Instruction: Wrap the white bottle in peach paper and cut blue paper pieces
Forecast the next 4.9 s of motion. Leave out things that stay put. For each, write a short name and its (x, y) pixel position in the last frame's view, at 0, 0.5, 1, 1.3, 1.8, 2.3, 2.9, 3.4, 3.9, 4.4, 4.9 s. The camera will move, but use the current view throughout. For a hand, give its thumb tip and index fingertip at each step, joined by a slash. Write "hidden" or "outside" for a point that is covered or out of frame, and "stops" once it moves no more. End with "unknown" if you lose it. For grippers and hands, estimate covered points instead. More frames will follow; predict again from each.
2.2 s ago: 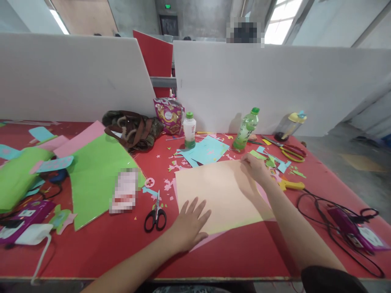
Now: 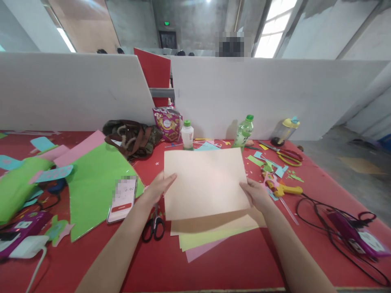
peach paper sheet: (206, 183) (206, 195) (199, 202) (201, 201) (203, 204) stops
left hand: (178, 172)/(176, 165) (177, 188)/(179, 173) (188, 188)/(193, 185) (193, 193)/(189, 178) (190, 191)/(180, 176) (191, 190)/(189, 178) (193, 192)/(192, 181) stops
right hand: (240, 182)/(237, 182) (232, 185)/(224, 178) (203, 216)/(198, 195) (210, 197)/(217, 177) (210, 201)/(212, 186) stops

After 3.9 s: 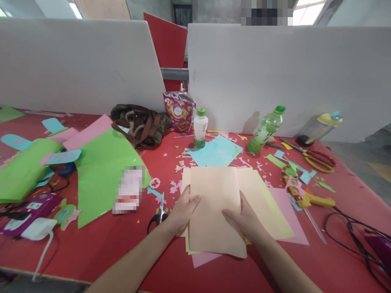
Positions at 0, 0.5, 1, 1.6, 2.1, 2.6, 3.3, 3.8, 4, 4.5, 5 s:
peach paper sheet: (216, 210) (216, 210) (215, 210) (210, 208) (213, 222) (212, 227) (212, 231) (215, 224) (230, 178) (209, 201) (212, 205)
left hand: (204, 193)/(203, 184) (204, 193)/(203, 183) (204, 195)/(202, 181) (198, 191)/(196, 178) (203, 198)/(204, 187) (205, 203)/(205, 190) (204, 203)/(207, 194) (191, 185)/(200, 190) (190, 180)/(200, 184) (199, 189)/(196, 176) (200, 192)/(203, 186)
right hand: (223, 207)/(227, 191) (222, 207)/(227, 191) (224, 208)/(227, 191) (230, 201)/(233, 208) (233, 195)/(237, 207) (235, 197)/(233, 195) (251, 186)/(244, 193) (240, 200)/(234, 195) (237, 196)/(232, 199) (229, 204)/(226, 209) (233, 197)/(237, 206)

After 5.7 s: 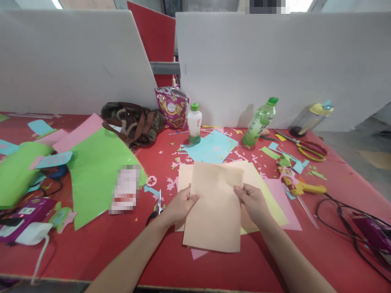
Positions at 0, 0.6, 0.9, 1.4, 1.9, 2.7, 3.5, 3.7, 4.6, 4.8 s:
peach paper sheet: (214, 208) (211, 217) (212, 219) (210, 225) (211, 217) (220, 231) (209, 228) (209, 228) (199, 234) (198, 236)
left hand: (202, 193)/(205, 190) (199, 189)/(200, 193) (200, 190)/(200, 195) (201, 193)/(205, 193) (199, 189)/(199, 195) (203, 193)/(202, 201) (199, 200)/(203, 204) (201, 201)/(205, 204) (204, 203)/(204, 209) (206, 203)/(207, 210)
right hand: (233, 186)/(234, 196) (230, 190)/(228, 195) (232, 187)/(230, 195) (237, 183)/(238, 193) (231, 188)/(233, 184) (211, 195)/(212, 204) (217, 200)/(213, 204) (215, 198)/(210, 199) (219, 201)/(215, 205) (219, 202)/(215, 205)

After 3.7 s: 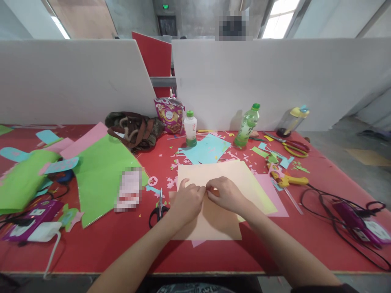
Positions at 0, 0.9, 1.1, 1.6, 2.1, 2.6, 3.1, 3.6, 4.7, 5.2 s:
peach paper sheet: (206, 216) (197, 222) (197, 224) (193, 222) (199, 225) (219, 211) (224, 196) (219, 204) (207, 210) (194, 220)
left hand: (199, 193)/(202, 197) (201, 195)/(201, 201) (203, 195)/(204, 201) (200, 195)/(199, 202) (208, 197)/(205, 204) (190, 190)/(188, 200) (175, 185)/(177, 190) (200, 188)/(205, 191) (185, 193)/(191, 197) (201, 193)/(205, 199)
right hand: (210, 190)/(206, 192) (214, 193)/(211, 197) (214, 193)/(211, 197) (227, 186)/(223, 188) (217, 194)/(218, 202) (238, 184)/(237, 190) (246, 178)/(245, 183) (229, 177)/(225, 181) (224, 185)/(221, 188) (213, 189)/(211, 193)

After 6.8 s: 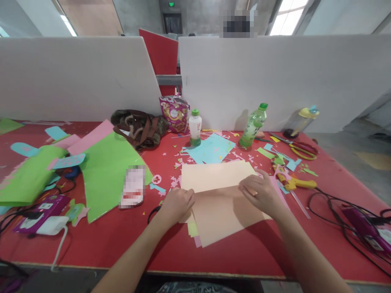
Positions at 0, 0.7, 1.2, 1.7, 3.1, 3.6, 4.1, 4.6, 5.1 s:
peach paper sheet: (225, 213) (217, 184) (210, 189) (206, 183) (219, 188) (216, 192) (215, 211) stops
left hand: (190, 195)/(188, 202) (185, 185)/(187, 187) (191, 187)/(192, 184) (190, 184)/(190, 183) (217, 193)/(212, 194) (180, 177)/(177, 186) (182, 191)/(178, 191) (209, 194)/(210, 180) (208, 191)/(209, 180)
right hand: (244, 184)/(242, 191) (248, 177)/(246, 180) (237, 184)/(231, 176) (236, 183)/(231, 183) (224, 210)/(214, 199) (251, 180)/(252, 184) (246, 189)/(246, 183) (243, 176)/(240, 170) (241, 178)/(241, 175)

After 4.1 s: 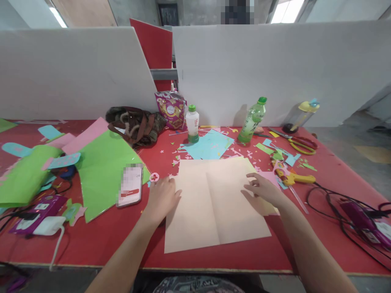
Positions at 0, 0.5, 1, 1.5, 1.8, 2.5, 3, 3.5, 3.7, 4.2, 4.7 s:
peach paper sheet: (214, 208) (214, 209) (214, 210) (214, 211) (214, 210) (214, 209) (215, 209) (213, 204) (214, 199) stops
left hand: (180, 188)/(176, 189) (208, 190)/(209, 177) (207, 188)/(208, 177) (206, 188)/(207, 177) (205, 189)/(207, 177) (206, 189)/(205, 173) unknown
right hand: (244, 185)/(245, 179) (241, 172)/(238, 166) (240, 174)/(240, 171) (237, 175)/(237, 171) (241, 174)/(239, 170) (239, 175)/(237, 172) (241, 177)/(239, 172) (242, 175)/(242, 164) (239, 168)/(238, 159) (236, 168)/(239, 176) (238, 171)/(239, 178)

